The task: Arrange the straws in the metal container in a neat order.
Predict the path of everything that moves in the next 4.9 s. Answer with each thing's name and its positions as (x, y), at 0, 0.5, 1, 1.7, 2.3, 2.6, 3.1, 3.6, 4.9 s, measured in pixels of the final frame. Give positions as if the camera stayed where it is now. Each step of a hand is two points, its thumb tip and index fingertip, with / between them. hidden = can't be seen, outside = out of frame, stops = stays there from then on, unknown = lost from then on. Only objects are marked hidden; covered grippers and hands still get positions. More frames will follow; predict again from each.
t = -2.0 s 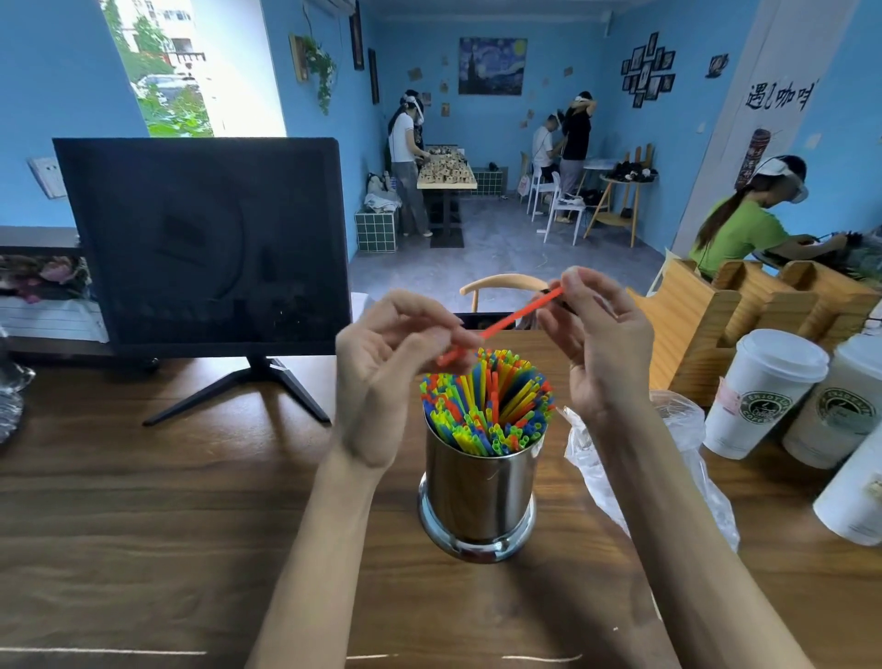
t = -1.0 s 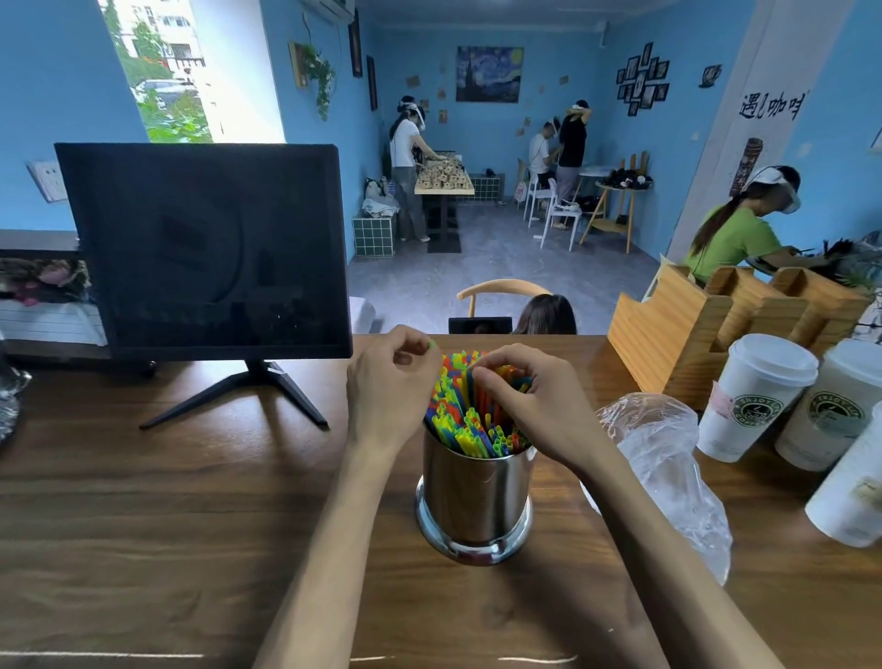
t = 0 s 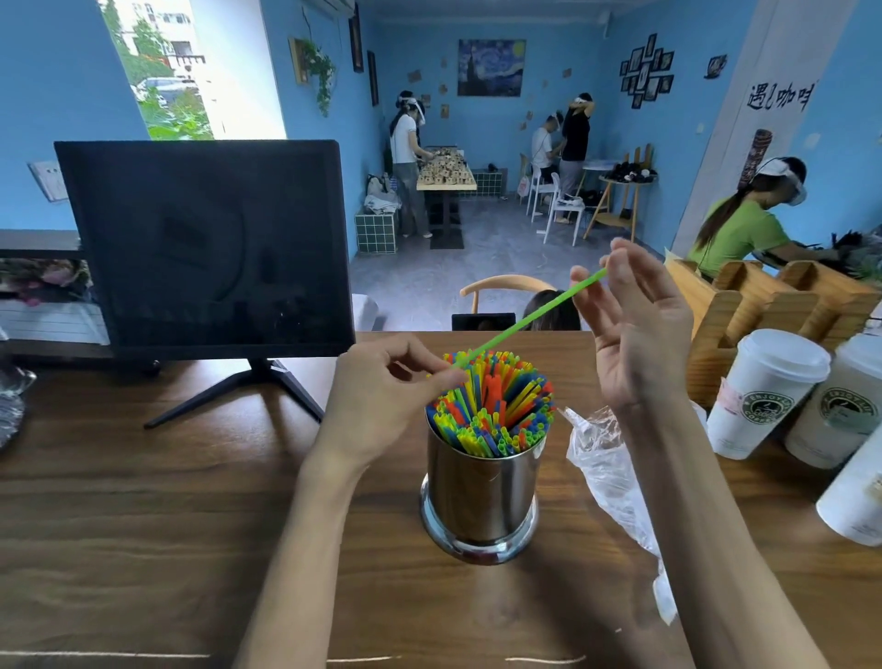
red straw: hidden hidden hidden (432, 313) (523, 289) (532, 325) hidden hidden hidden
left hand: (467, 374)/(448, 373) (445, 350)/(441, 335) (437, 351)/(439, 356) (386, 228)/(391, 219) (412, 308)/(412, 307) (480, 391)/(484, 387) (445, 350)/(445, 356) (438, 343)/(437, 339) (454, 336)/(456, 335)
right hand: (612, 258)/(616, 250) (475, 354)/(483, 366) (469, 369)/(473, 371) (461, 365)/(455, 361) (629, 264)/(617, 259) (599, 230)/(588, 218) (486, 369)/(489, 377) (490, 357)/(485, 350) (485, 377)/(480, 350)

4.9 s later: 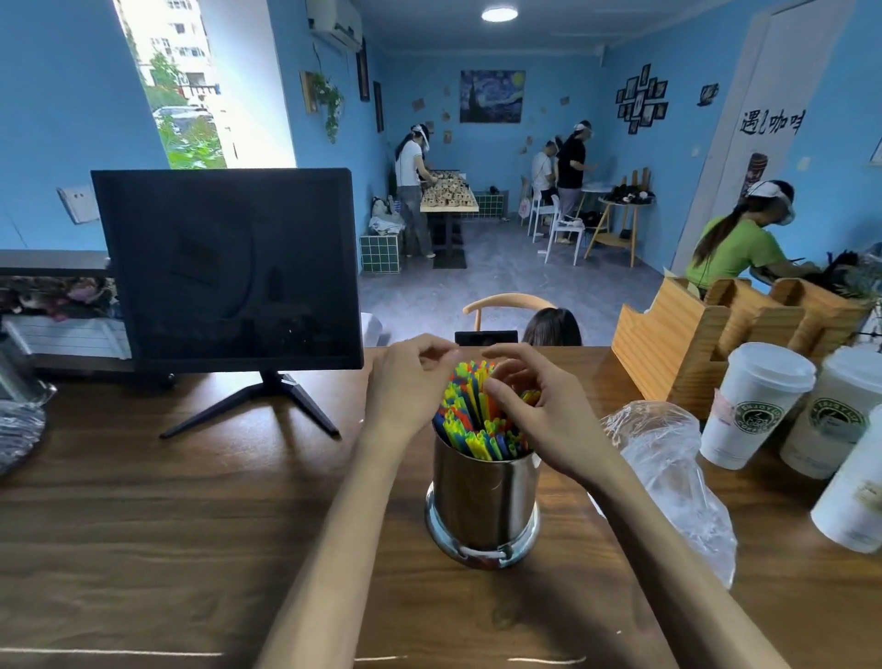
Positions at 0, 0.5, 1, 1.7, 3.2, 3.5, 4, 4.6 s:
red straw: hidden hidden (502, 322) (505, 346) hidden hidden hidden hidden
yellow straw: hidden hidden hidden hidden hidden (501, 321) (510, 348) hidden
left hand: (458, 347)/(460, 347) (456, 352)/(458, 356) (473, 306)/(482, 301) (456, 367)/(454, 355) (491, 296)/(492, 290) (501, 350)/(510, 341) (487, 353)/(491, 342) (453, 366)/(457, 374)
right hand: (487, 384)/(482, 360) (471, 401)/(465, 391) (530, 329)/(490, 336) (492, 366)/(529, 268) (483, 363)/(481, 363) (513, 329)/(490, 314) (495, 352)/(515, 288) (467, 378)/(473, 391)

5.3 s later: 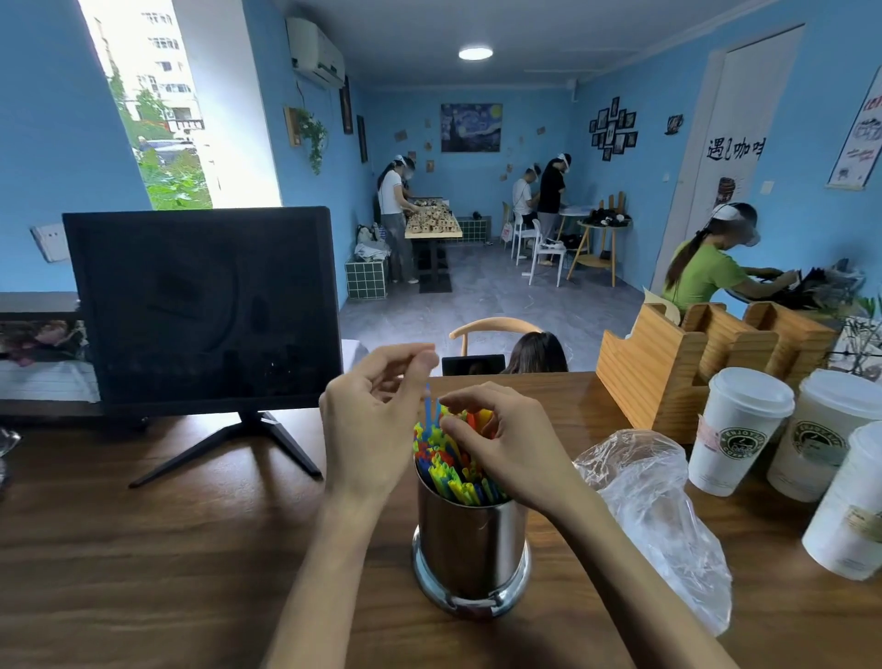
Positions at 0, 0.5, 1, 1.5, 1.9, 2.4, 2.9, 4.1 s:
blue straw: (429, 414) (461, 392) (488, 373) (487, 395) hidden hidden hidden hidden
left hand: (426, 352)/(430, 350) (429, 362)/(435, 352) (503, 464)/(511, 454) (440, 409)/(443, 397) (439, 411)/(441, 399) (433, 403)/(434, 405) (459, 380)/(467, 374) (454, 418)/(464, 402)
right hand: (443, 416)/(440, 400) (485, 369)/(458, 366) (481, 356)/(495, 329) (472, 411)/(509, 312) (464, 406)/(467, 400) (461, 420)/(451, 419) (476, 368)/(450, 389) (475, 397)/(508, 283)

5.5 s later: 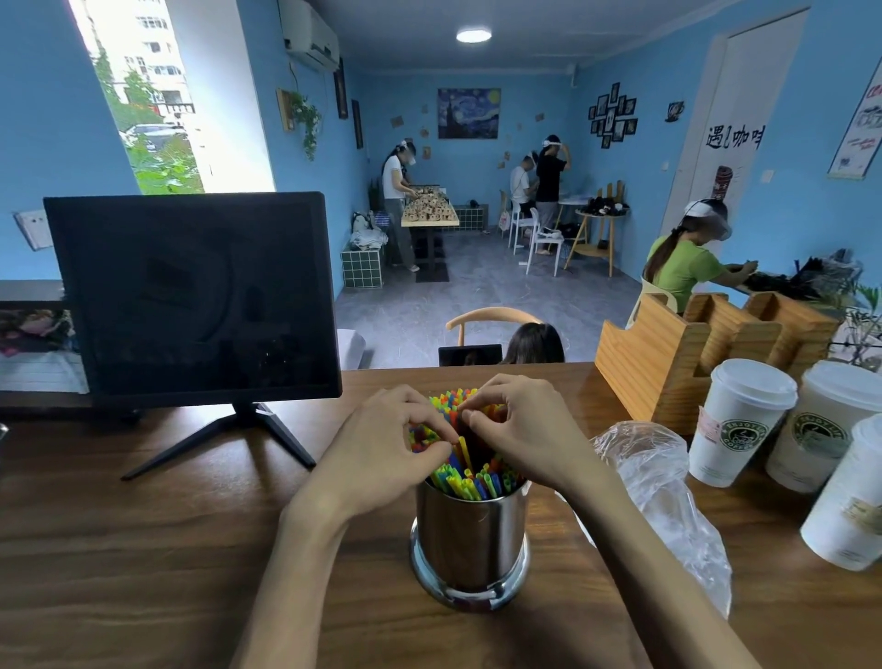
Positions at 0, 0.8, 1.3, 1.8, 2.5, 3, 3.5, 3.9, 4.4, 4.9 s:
green straw: hidden hidden hidden hidden hidden (431, 400) (465, 347) (516, 355) hidden hidden
left hand: (450, 444)/(458, 438) (444, 392)/(450, 388) (424, 350)/(410, 325) (468, 402)/(477, 379) (449, 445)/(452, 441) (405, 340)/(408, 346) (361, 330)/(371, 337) (448, 437)/(441, 424) (451, 470)/(446, 449) (346, 320)/(339, 315)
right hand: (465, 408)/(460, 406) (459, 405)/(454, 402) (445, 402)/(439, 402) (459, 407)/(454, 381) (447, 405)/(447, 415) (441, 409)/(435, 413) (510, 355)/(504, 352) (545, 310)/(530, 299) (449, 404)/(463, 418) (468, 395)/(456, 404)

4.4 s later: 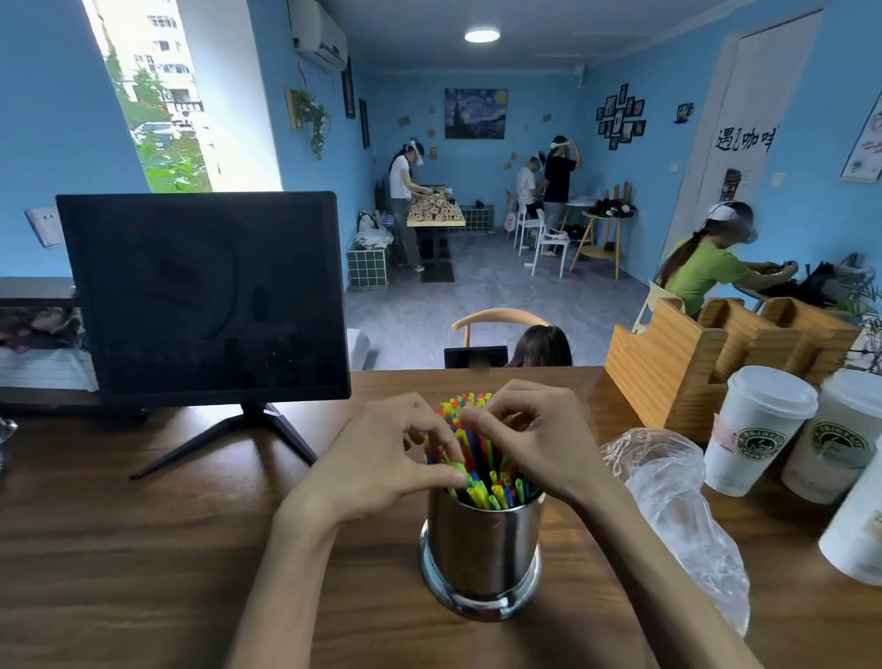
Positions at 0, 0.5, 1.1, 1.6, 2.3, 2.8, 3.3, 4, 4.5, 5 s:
green straw: hidden (441, 366) (550, 364) (538, 380) hidden hidden hidden hidden hidden hidden
bunch of red and yellow straws: hidden hidden hidden hidden hidden (461, 431) (465, 391) (514, 355) (514, 348) (501, 382)
left hand: (467, 478)/(462, 456) (363, 324)/(356, 319) (463, 445)/(464, 438) (440, 467)/(466, 441) (458, 446)/(457, 429) (450, 402)/(460, 388) (435, 321)/(446, 305) (409, 359)/(407, 349) (427, 398)/(423, 384) (443, 359)/(446, 342)
right hand: (465, 409)/(478, 424) (484, 401)/(471, 410) (586, 317)/(568, 302) (543, 345)/(562, 290) (481, 406)/(475, 406) (470, 419)/(458, 409) (464, 419)/(453, 424) (542, 333)/(525, 323) (515, 334)/(510, 333) (477, 372)/(476, 371)

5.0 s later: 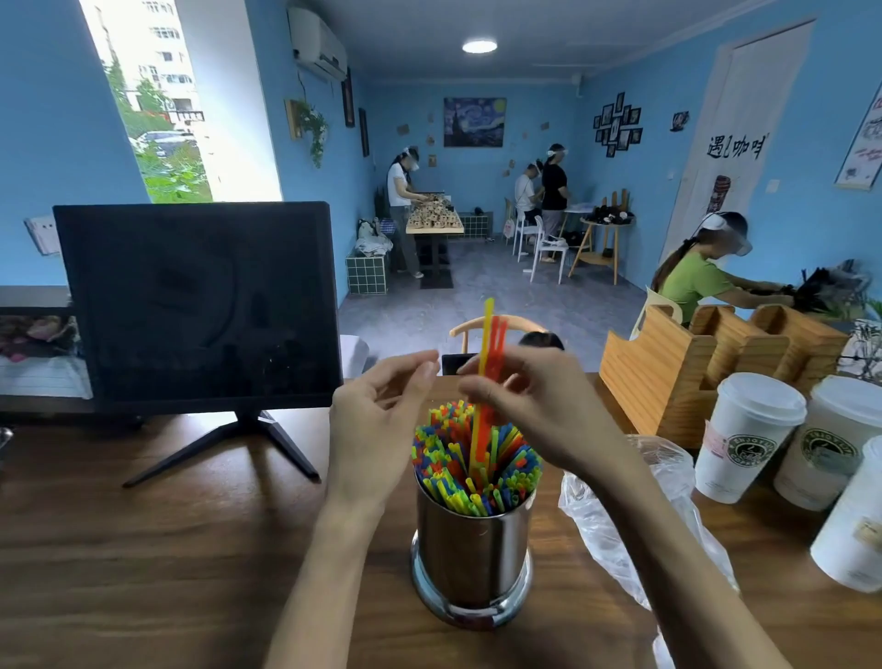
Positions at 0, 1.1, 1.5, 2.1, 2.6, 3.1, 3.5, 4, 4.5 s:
bunch of red and yellow straws: (487, 390) (477, 452) hidden hidden hidden hidden hidden hidden hidden
green straw: hidden hidden hidden hidden hidden hidden (479, 357) (519, 368) hidden
left hand: (429, 367)/(432, 351) (461, 426)/(473, 400) (445, 424)/(448, 402) (422, 407)/(433, 409) (435, 403)/(432, 407) (377, 318)/(382, 320) (485, 467)/(491, 436) (440, 388)/(444, 393) (452, 394)/(453, 401)
right hand: (462, 380)/(462, 379) (469, 442)/(461, 404) (464, 435)/(459, 407) (483, 395)/(477, 380) (483, 401)/(474, 400) (489, 386)/(481, 381) (462, 362)/(442, 362) (486, 393)/(557, 286) (478, 400)/(492, 416)

